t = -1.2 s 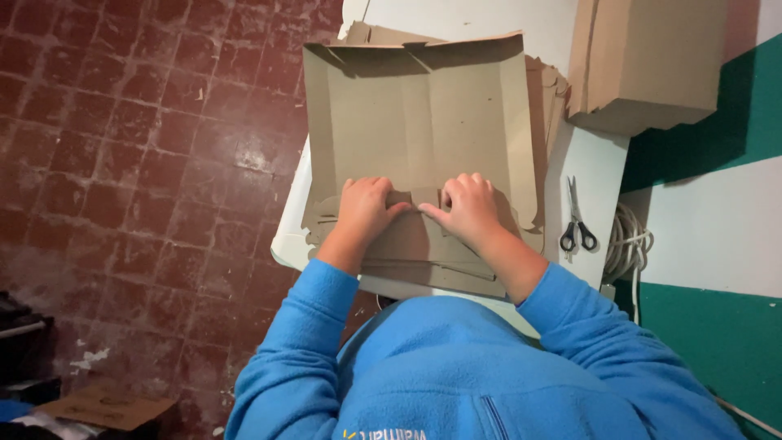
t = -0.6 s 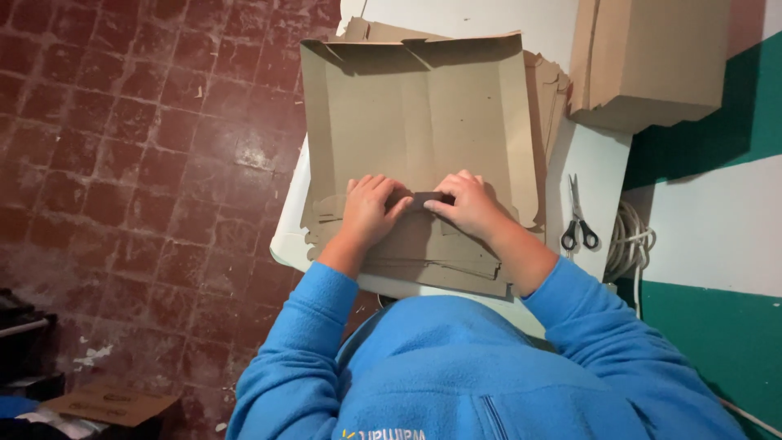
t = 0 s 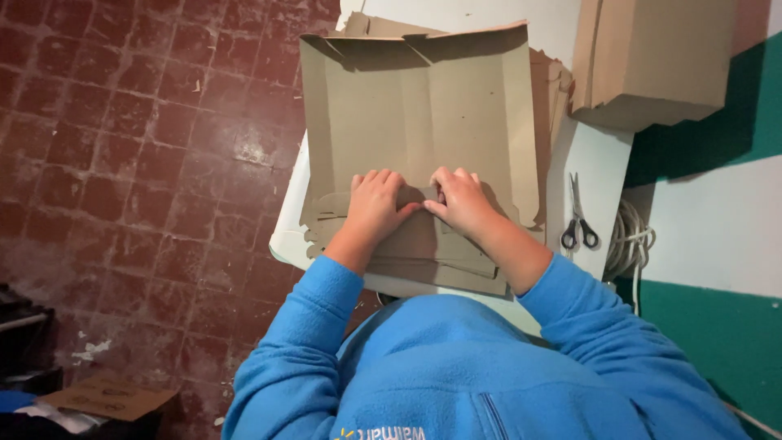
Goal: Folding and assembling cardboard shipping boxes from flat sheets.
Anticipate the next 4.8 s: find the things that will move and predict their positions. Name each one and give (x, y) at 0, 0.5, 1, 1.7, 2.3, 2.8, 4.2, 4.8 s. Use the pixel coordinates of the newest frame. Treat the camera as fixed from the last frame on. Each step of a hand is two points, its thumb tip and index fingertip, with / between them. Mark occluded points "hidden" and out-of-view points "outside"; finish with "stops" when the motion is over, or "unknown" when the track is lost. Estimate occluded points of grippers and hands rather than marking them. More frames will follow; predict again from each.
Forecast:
brown cardboard box blank with folded flaps: (418, 122) (423, 125) (412, 129) (408, 127) (405, 126) (402, 129) (402, 149) (402, 149)
left hand: (417, 209)/(402, 189) (418, 211)/(402, 190) (402, 196)/(384, 193) (444, 212)/(427, 188) (427, 211)/(422, 200) (422, 208)/(418, 197) (455, 207)/(459, 214) (456, 207)/(459, 214)
right hand: (427, 207)/(435, 190) (441, 208)/(462, 186) (480, 245)/(473, 212) (460, 208)/(484, 193) (500, 211)/(515, 202) (501, 221)/(511, 214) (497, 197)/(505, 198) (483, 197)/(491, 193)

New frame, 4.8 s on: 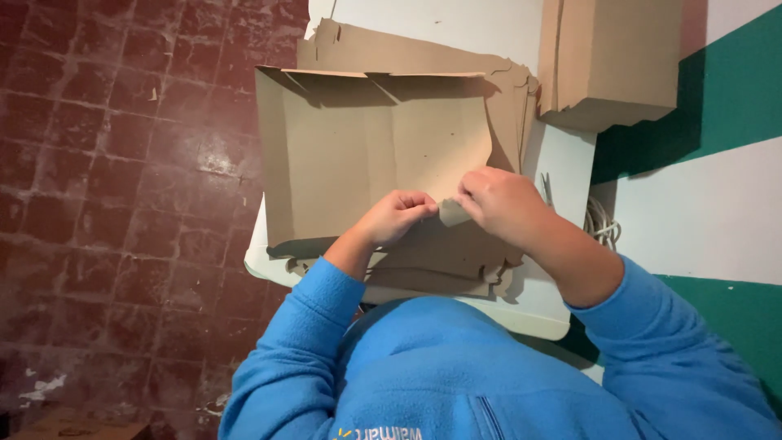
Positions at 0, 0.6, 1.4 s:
brown cardboard box blank with folded flaps: (376, 154) (358, 148) (399, 106)
left hand: (434, 210)/(437, 217) (433, 201)/(435, 205) (380, 215)/(388, 211)
right hand: (459, 199)/(466, 195) (449, 210)/(456, 194) (416, 236)/(406, 217)

